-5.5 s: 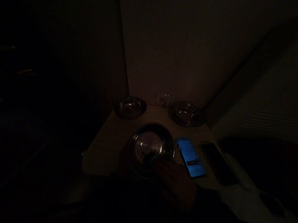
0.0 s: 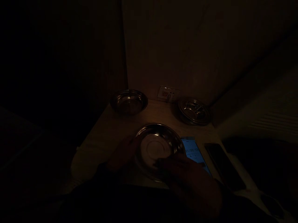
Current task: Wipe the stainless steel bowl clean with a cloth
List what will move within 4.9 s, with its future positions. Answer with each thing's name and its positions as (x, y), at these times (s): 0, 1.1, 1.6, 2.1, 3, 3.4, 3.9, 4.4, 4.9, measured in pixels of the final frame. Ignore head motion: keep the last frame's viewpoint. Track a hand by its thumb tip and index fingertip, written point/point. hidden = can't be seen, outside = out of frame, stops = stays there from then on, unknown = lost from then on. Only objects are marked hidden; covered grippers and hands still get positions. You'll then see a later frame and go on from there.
stainless steel bowl: hidden (154, 145) (156, 149) (154, 148) (155, 147) (156, 147) (155, 144) (155, 147) (157, 152)
dark cloth: (161, 166) (138, 151) (140, 169) (149, 173) (153, 168) (152, 166) (143, 160) (146, 159) (152, 168)
right hand: (167, 175)/(155, 164) (137, 150)/(130, 145) (151, 188)/(135, 161) (161, 186)/(146, 162) (154, 177)/(146, 165) (153, 174)/(144, 165) (142, 170)/(138, 161) (141, 172)/(135, 163) (161, 186)/(149, 167)

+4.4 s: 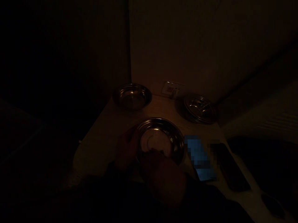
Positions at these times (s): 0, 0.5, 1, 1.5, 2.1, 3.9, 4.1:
stainless steel bowl: (160, 145) (161, 150) (162, 151) (163, 152) (164, 152) (161, 149) (161, 150)
dark cloth: (150, 156) (156, 165) (158, 166) (161, 165) (158, 167) (154, 166) (156, 168)
left hand: (139, 128)/(143, 125) (141, 129)/(145, 127) (141, 130)/(145, 128) (141, 131)/(145, 129) (141, 132)/(145, 129) (139, 134)/(137, 129) (139, 133)/(139, 129)
right hand: (144, 170)/(138, 160) (165, 185)/(152, 165) (163, 187)/(151, 163) (162, 189)/(151, 166) (171, 186)/(156, 169) (160, 181)/(152, 165) (166, 177)/(155, 167)

